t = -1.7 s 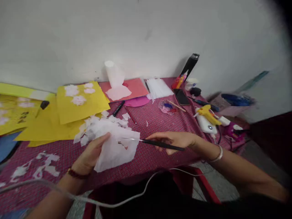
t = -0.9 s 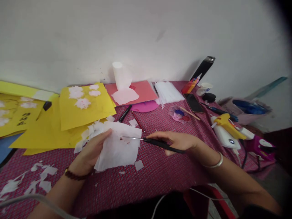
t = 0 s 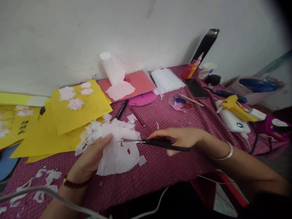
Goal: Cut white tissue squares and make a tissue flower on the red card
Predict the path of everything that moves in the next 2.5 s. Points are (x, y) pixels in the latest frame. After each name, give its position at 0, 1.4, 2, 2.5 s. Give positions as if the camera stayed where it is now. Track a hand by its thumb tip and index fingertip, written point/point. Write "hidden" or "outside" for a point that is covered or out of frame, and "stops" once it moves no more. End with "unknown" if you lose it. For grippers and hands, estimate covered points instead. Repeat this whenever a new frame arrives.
white tissue sheet: (119, 152) (124, 162) (123, 164) (122, 159)
left hand: (116, 137)/(117, 139) (125, 154)/(122, 152) (126, 152)/(125, 151) (123, 148)/(123, 149)

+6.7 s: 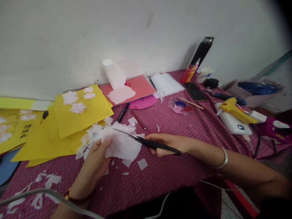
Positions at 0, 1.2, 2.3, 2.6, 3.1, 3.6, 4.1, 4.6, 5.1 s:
black-handled scissors: (147, 142) (146, 145) (145, 146) (144, 146) (143, 146) (150, 139) (159, 132) (169, 133) (160, 139)
white tissue sheet: (121, 143) hidden (122, 146) (122, 145) (122, 146) (127, 140) (124, 146) (160, 170) (160, 170)
right hand: (155, 156)/(142, 147) (152, 165)/(141, 147) (153, 163)/(140, 152) (150, 160)/(139, 151) (147, 159)/(140, 151) (156, 152)/(147, 143) (168, 145)/(156, 134) (191, 141)/(165, 140) (171, 155)/(150, 138)

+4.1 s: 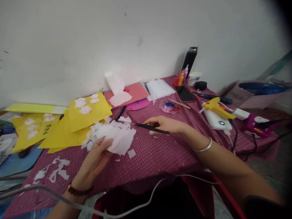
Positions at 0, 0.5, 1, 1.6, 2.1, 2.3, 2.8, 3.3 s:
black-handled scissors: (144, 126) (146, 123) (142, 129) (128, 131) (121, 136) (123, 132) (129, 133) (129, 136)
white tissue sheet: (117, 137) (145, 157) stops
narrow white tissue strip: hidden hidden (104, 119) (109, 123) (101, 130) (100, 130) (96, 131) (98, 127)
left hand: (116, 139)/(115, 134) (125, 120)/(122, 117) (106, 121)/(103, 119) (110, 128)/(108, 116) (102, 135)/(101, 123) (98, 133)/(99, 126) (99, 127)/(101, 128) (110, 126)/(107, 129)
right hand: (148, 135)/(142, 128) (158, 127)/(146, 130) (147, 140)/(136, 130) (128, 141)/(124, 134) (121, 148)/(120, 142) (125, 137)/(126, 139) (136, 129)/(127, 140) (138, 132)/(126, 145)

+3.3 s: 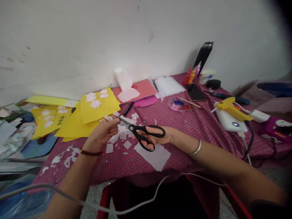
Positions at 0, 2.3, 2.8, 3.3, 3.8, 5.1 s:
black-handled scissors: (138, 130) (150, 106) (154, 109) (161, 106) (161, 106) (151, 105)
narrow white tissue strip: (109, 120) (129, 116) (137, 112) (149, 113) (146, 116) (105, 115)
left hand: (120, 120)/(116, 123) (128, 115)/(125, 119) (134, 116)/(135, 118) (139, 119)/(135, 122) (132, 117)/(129, 114) (108, 117)/(106, 117)
right hand: (148, 128)/(134, 139) (149, 109)/(148, 110) (160, 114)/(159, 109) (148, 112)/(151, 113) (152, 111)/(157, 112) (159, 110)/(157, 100)

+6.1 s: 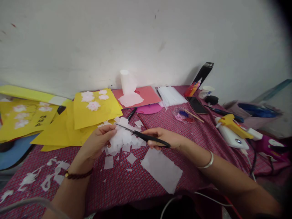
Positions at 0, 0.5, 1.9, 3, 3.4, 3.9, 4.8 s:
black-handled scissors: (143, 136) (145, 135) (147, 133) (148, 128) (156, 123) (158, 120) (161, 117)
white tissue sheet: (162, 169) (162, 169) (162, 169) (162, 169) (162, 169) (162, 169) (163, 158)
narrow white tissue strip: (120, 124) hidden (114, 124) hidden hidden hidden hidden
left hand: (120, 132)/(119, 131) (111, 127)/(106, 115) (117, 126)/(111, 130) (109, 121)/(108, 118) (83, 122)/(87, 129) (76, 160)/(73, 144) (160, 153)/(153, 146)
right hand: (146, 145)/(138, 139) (150, 145)/(143, 142) (152, 142)/(146, 140) (156, 131)/(146, 135) (160, 126)/(154, 129) (160, 124)/(160, 128) (157, 121)/(158, 123)

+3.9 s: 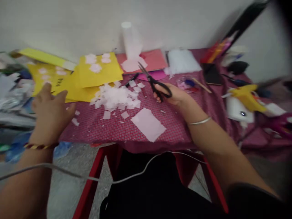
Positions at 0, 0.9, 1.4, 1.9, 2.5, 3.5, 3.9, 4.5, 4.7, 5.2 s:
black-handled scissors: (153, 82) (156, 79) (154, 80) (142, 91) (139, 94) (138, 95) (140, 94) stops
white tissue sheet: (148, 124) (149, 114) (138, 101) (126, 87) (112, 70) (112, 71) (121, 76) (121, 78) (122, 80) (128, 85)
left hand: (81, 106)/(77, 95) (146, 109)/(142, 104) (135, 95)/(136, 94) unknown
right hand: (154, 86)/(155, 91) (151, 83)/(153, 86) (151, 87)/(149, 84) (145, 99)/(135, 93) (139, 102)/(133, 95) (138, 103)/(135, 99) (139, 102)/(136, 97) (138, 101)/(136, 97) (138, 102)/(136, 99) (140, 98)/(139, 100)

